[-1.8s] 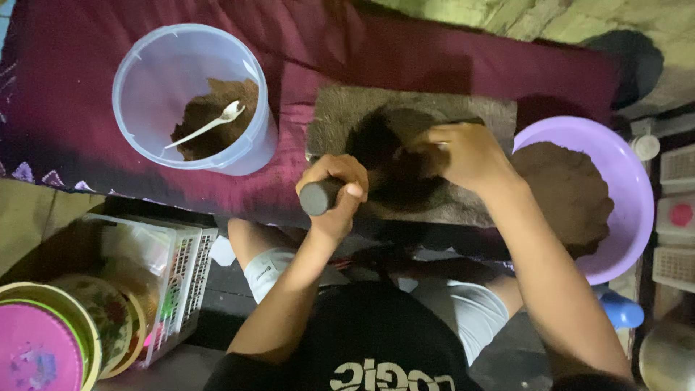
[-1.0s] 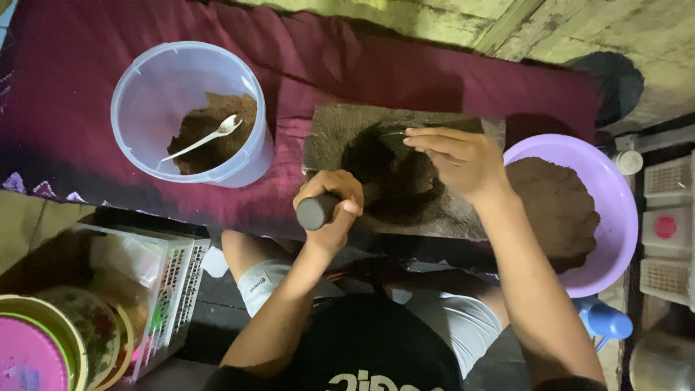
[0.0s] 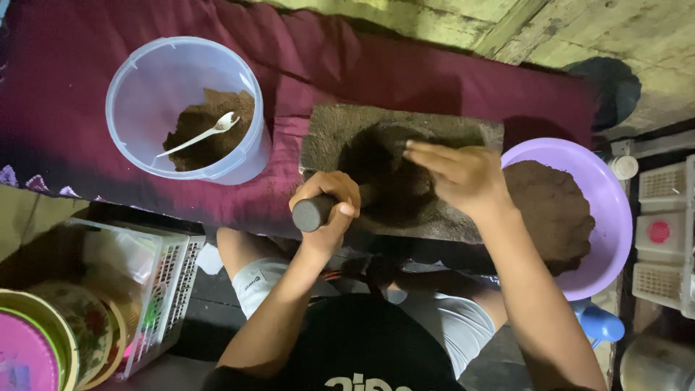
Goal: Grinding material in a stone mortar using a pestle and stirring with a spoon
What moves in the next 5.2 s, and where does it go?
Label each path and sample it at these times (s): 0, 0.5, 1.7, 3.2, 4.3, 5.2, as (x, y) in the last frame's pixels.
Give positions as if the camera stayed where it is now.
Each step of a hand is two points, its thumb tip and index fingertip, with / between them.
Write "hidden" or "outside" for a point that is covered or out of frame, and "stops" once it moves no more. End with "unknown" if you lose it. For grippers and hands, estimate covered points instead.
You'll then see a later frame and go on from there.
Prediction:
metal spoon: (413, 149) (419, 139) (412, 151) (430, 147) (423, 153) (396, 167)
left hand: (354, 199)/(349, 207) (353, 200)/(349, 207) (354, 199)/(350, 208) (352, 200)/(346, 207) (384, 189)/(371, 204) (338, 217)/(324, 217)
right hand: (441, 162)/(416, 161) (449, 159)/(418, 156) (437, 160)/(419, 158) (453, 161)/(427, 156) (432, 159)/(418, 154) (401, 176)/(382, 172)

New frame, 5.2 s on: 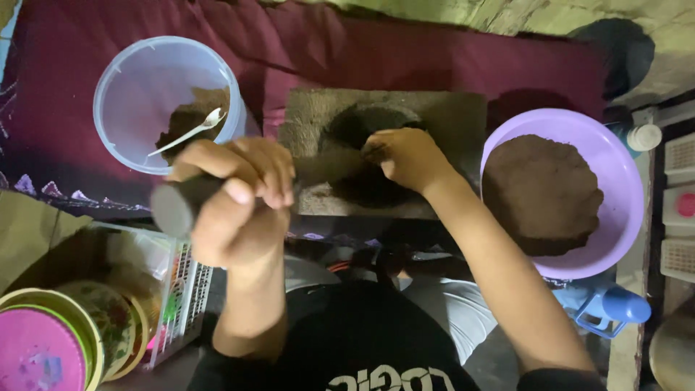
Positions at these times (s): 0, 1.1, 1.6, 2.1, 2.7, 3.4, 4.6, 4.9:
long dark pestle: (233, 189) (232, 172) (242, 171) (237, 175) (234, 176) (245, 177) (273, 193) (263, 205)
metal spoon: (378, 150) (362, 139) (362, 138) (362, 139) (367, 139) (360, 148) stops
left hand: (249, 190)/(250, 194) (135, 173)/(162, 187) (141, 172)/(172, 183) (143, 175)/(165, 185) (145, 171)/(164, 187) (163, 170)/(176, 188) (208, 182)/(212, 189) (184, 201)/(193, 204)
right hand: (383, 159)/(365, 156) (371, 142)/(364, 137) (375, 146)/(364, 144) (371, 141)/(362, 135) (374, 139)/(364, 140) (367, 149)/(358, 150) (371, 143)/(366, 146) (383, 152)/(363, 148)

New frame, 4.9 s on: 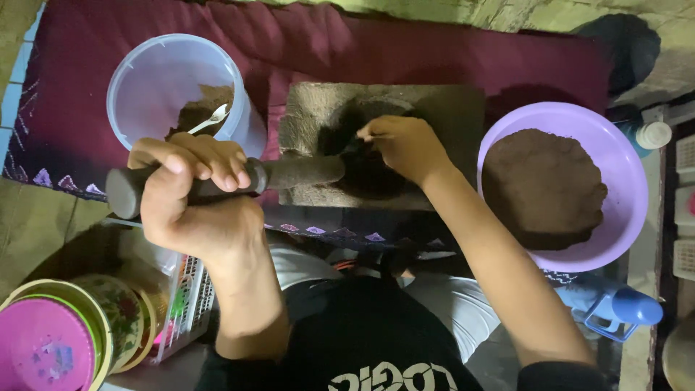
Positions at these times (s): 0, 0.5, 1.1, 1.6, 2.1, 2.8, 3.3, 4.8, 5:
long dark pestle: (256, 176) (267, 172) (327, 188) (331, 191) (319, 200) (343, 138) (297, 172) (325, 158) (324, 149)
metal spoon: (365, 138) (379, 123) (387, 110) (387, 111) (403, 104) (398, 102) (372, 148) (383, 113) (392, 114)
left hand: (181, 167)/(190, 173) (210, 158)/(209, 157) (373, 185)/(357, 199) (363, 175)/(354, 185) (345, 208)/(323, 167) (376, 131)/(369, 126) (342, 170)/(328, 179) (361, 150)/(356, 162) (366, 151)/(356, 161)
right hand: (383, 143)/(363, 138) (389, 125)/(380, 124) (392, 111)/(382, 109) (393, 112)/(383, 110) (404, 100)/(393, 95) (398, 101)/(392, 93) (370, 139)/(371, 144) (384, 111)/(383, 118) (392, 110)/(391, 114)

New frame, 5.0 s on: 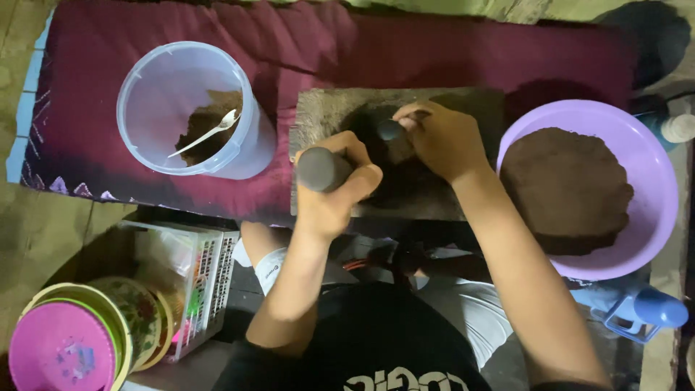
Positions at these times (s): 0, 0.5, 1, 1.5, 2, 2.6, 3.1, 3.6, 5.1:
long dark pestle: (335, 168) (335, 173) (347, 196) (317, 188) (330, 181) (289, 211) (317, 178) (315, 194) (272, 201)
metal spoon: (404, 122) (401, 123) (390, 129) (389, 134) (380, 129) (388, 141) (383, 134) (378, 145) (379, 138)
left hand: (379, 170)/(369, 180) (376, 167)/(370, 176) (382, 184)/(373, 194) (366, 189)/(353, 195) (376, 172)/(365, 181) (335, 211)/(315, 215) (363, 173)/(357, 181) (355, 181)/(347, 194) (314, 216)/(295, 212)
right hand: (403, 118)/(403, 122) (396, 117)/(402, 122) (389, 129)/(386, 130) (385, 134)/(394, 142) (382, 128)/(390, 135) (392, 147)/(401, 142) (380, 131)/(380, 139) (376, 142)/(376, 146) (377, 147)/(391, 144)

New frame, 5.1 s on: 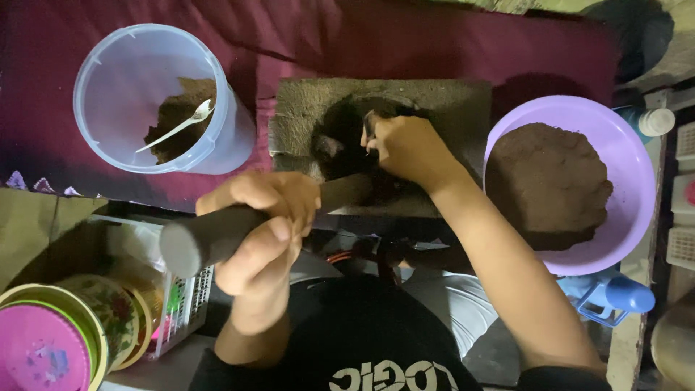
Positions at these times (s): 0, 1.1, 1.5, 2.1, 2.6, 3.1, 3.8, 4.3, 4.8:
long dark pestle: (252, 220) (299, 211) (328, 198) (326, 216) (321, 212) (308, 189) (320, 189) (346, 183) (307, 213)
metal spoon: (367, 135) (367, 138) (390, 111) (414, 111) (405, 123) (385, 137) (397, 127) (395, 126) (407, 115)
left hand: (300, 235)/(278, 231) (338, 192)/(328, 194) (359, 180)/(354, 191) (359, 197)/(350, 204) (356, 196)/(346, 197) (345, 177)/(328, 185) (358, 179)/(345, 186) (382, 164)/(355, 166) (337, 195)/(329, 205)
right hand: (366, 144)/(380, 141) (362, 143)/(370, 144) (386, 109)/(387, 108) (413, 110)/(416, 108) (399, 124)/(405, 124) (387, 135)/(386, 138) (392, 126)/(395, 123) (395, 125)/(397, 126) (403, 113)/(402, 112)

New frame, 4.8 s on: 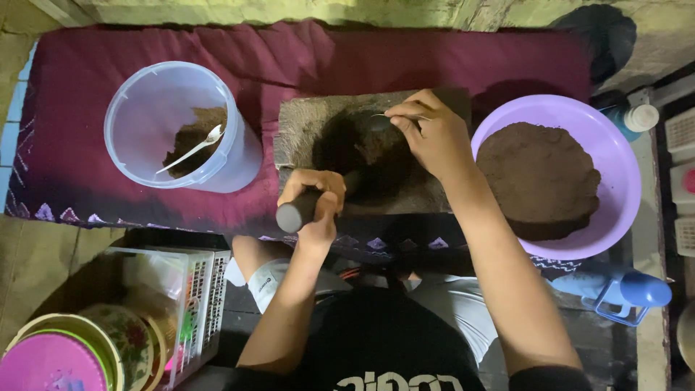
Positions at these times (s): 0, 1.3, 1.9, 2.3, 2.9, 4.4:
long dark pestle: (311, 203) (301, 166) (304, 174) (289, 176) (316, 204) (300, 205)
metal spoon: (395, 116) (391, 120) (386, 120) (392, 118) (394, 118) (376, 145)
left hand: (337, 185)/(330, 195) (331, 153)/(323, 160) (335, 165)/(320, 163) (340, 168)/(329, 168) (345, 186)/(337, 196) (335, 193)/(318, 197)
right hand: (391, 115)/(391, 114) (390, 117)/(390, 122) (391, 120)/(389, 130) (389, 112)/(395, 118) (389, 116)/(391, 117) (372, 141)/(381, 149)

